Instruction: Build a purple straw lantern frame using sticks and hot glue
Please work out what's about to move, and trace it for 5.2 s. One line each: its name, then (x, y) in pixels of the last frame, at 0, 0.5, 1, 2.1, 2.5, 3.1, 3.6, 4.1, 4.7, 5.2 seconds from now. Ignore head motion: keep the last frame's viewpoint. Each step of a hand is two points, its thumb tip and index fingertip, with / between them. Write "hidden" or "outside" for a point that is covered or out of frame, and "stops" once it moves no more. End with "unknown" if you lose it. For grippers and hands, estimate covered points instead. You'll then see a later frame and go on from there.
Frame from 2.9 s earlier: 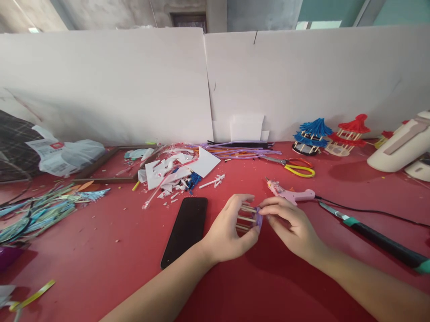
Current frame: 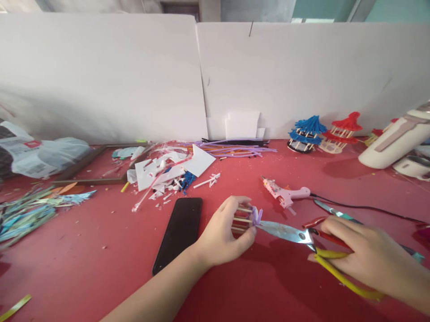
round purple lantern frame with wooden sticks: (248, 218) (246, 219) (245, 218) (244, 218) (245, 218) (243, 216) (244, 216) (248, 216) (250, 208) (252, 208)
scissors with yellow and red handles: hidden hidden (314, 218) (301, 171) stops
left hand: (252, 230)/(251, 205) (253, 230)/(249, 205) (254, 228)/(248, 205) (254, 228)/(247, 206) (254, 229)/(247, 207) (253, 227)/(244, 206) (246, 209)/(246, 203) (248, 219)/(249, 205) (254, 220)/(236, 193) (261, 238)/(238, 184)

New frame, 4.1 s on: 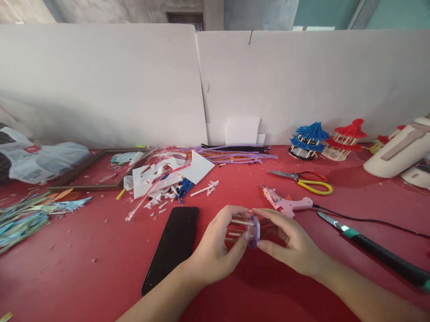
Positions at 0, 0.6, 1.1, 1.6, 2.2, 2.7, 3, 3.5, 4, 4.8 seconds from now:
round purple lantern frame with wooden sticks: (247, 230) (249, 221) (251, 222) (254, 216) (257, 213) (255, 213) (255, 210) (257, 207) (255, 208) (261, 208)
left hand: (247, 233)/(248, 218) (253, 234)/(235, 203) (260, 256)/(236, 196) (257, 244)/(229, 198) (241, 224)/(247, 218) (239, 224)/(245, 224) (234, 220)/(239, 226) (218, 200)/(217, 217) (222, 197)/(217, 206) (244, 211)/(237, 204)
right hand: (260, 243)/(253, 212) (261, 229)/(258, 210) (262, 238)/(265, 215) (264, 230)/(269, 211) (268, 229)/(273, 210) (264, 231)/(265, 208) (264, 227)/(266, 207) (265, 222)/(269, 206) (263, 223)/(267, 206) (268, 222)/(273, 206)

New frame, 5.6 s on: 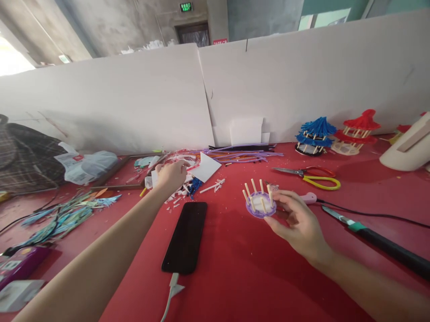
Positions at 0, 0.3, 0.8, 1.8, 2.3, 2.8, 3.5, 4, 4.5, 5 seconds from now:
round purple lantern frame with wooden sticks: (260, 202) (259, 203) (254, 209) (250, 211) (251, 211) (250, 211) (244, 214) stops
pink hot glue gun: (296, 197) (296, 197) (296, 197) (296, 197) (296, 197) (296, 197) (296, 197) (296, 197) (332, 188) (353, 183)
left hand: (191, 167)/(190, 163) (197, 161)/(194, 156) (207, 190)/(204, 192) (201, 185)/(190, 184) (134, 138)/(143, 128) (179, 165)/(185, 160) (225, 194)/(224, 190) (221, 200)/(227, 203) (217, 194)/(220, 203) (233, 207)/(229, 199)
right hand: (268, 216)/(271, 200) (267, 216)/(269, 201) (261, 220)/(262, 206) (261, 220)/(261, 209) (261, 219)/(261, 209) (261, 221)/(260, 208) (258, 224)/(254, 209) (304, 195)/(296, 200) unknown

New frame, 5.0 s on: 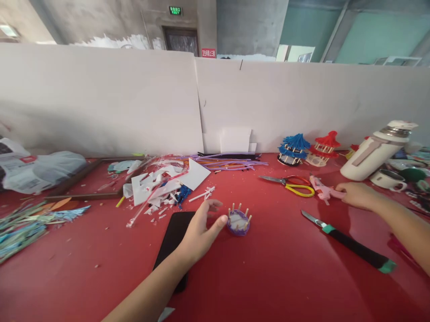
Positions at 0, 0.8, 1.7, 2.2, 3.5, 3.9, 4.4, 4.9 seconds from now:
round purple lantern frame with wooden sticks: (239, 221) (230, 221) (232, 202) stops
black smartphone: (172, 243) (172, 243) (172, 243) (172, 243) (172, 243) (181, 251) (177, 237) (159, 243)
long purple pipe cleaner: hidden hidden hidden hidden (259, 241) (249, 244) (256, 227) (252, 235)
left hand: (226, 216)/(221, 208) (229, 241)/(227, 208) (229, 234)/(215, 207) (225, 229)/(216, 206) (220, 216)/(222, 215) (188, 242)/(173, 229) (186, 223)/(176, 217) (157, 220)/(171, 225)
right hand: (329, 186)/(328, 186) (243, 228)/(238, 223) (224, 170)/(224, 164) unknown

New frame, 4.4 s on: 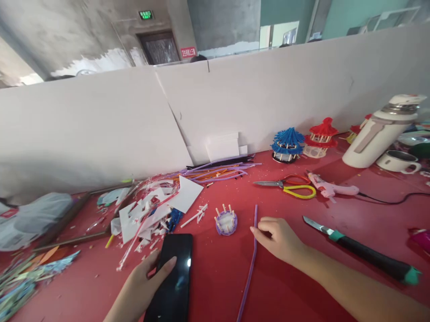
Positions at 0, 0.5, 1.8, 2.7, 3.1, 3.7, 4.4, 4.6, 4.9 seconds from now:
scissors with yellow and red handles: (288, 186) (288, 186) (288, 186) (288, 186) (288, 186) (288, 186) (288, 186) (287, 185) (284, 196)
black smartphone: (171, 278) (155, 286) (155, 289) (164, 292) (167, 290) (172, 288) stops
long purple pipe cleaner: (253, 261) (249, 276) (249, 287) stops
left hand: (181, 259)/(172, 249) (150, 259)/(169, 256) (151, 265)/(172, 260) (162, 264)/(172, 265) (154, 260)/(165, 260) (178, 277)/(170, 255) (165, 289)/(155, 263) (163, 297)/(157, 276) (245, 297)/(249, 284)
right hand: (253, 226)/(272, 237) (254, 223)/(274, 234) outside (267, 255)/(260, 254) (271, 243)/(267, 244) (272, 239)/(269, 241) (284, 194)/(281, 192) (286, 184)/(287, 178) (284, 200)/(292, 199)

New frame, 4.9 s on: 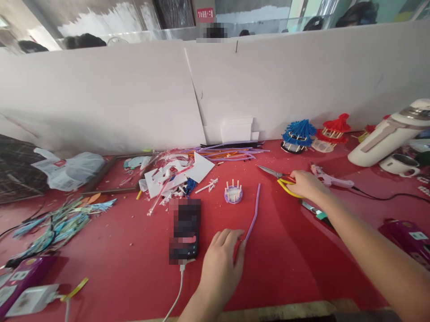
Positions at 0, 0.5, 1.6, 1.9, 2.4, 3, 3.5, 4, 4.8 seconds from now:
scissors with yellow and red handles: (283, 180) (304, 231) (286, 218) (285, 217) (284, 216) (284, 233) (287, 248) (284, 237) (287, 234)
long purple pipe cleaner: (249, 233) (241, 239) (231, 232) (231, 232) (231, 232) (231, 232) (241, 216) (230, 252) (228, 253)
left hand: (241, 241)/(244, 235) (234, 248)/(236, 252) (181, 227)/(182, 214) (181, 231)/(184, 215) (184, 239)/(191, 223) (230, 236)/(232, 224) (243, 225)/(243, 229) (244, 225)/(244, 225) (242, 230)/(243, 231)
right hand: (283, 183)/(290, 183) (294, 232)/(311, 239) (279, 228)/(296, 234) (278, 229)/(295, 235) (278, 229)/(295, 234) (280, 247)/(294, 246) (282, 263)/(298, 262) (277, 253)/(297, 253) (281, 253)/(305, 253)

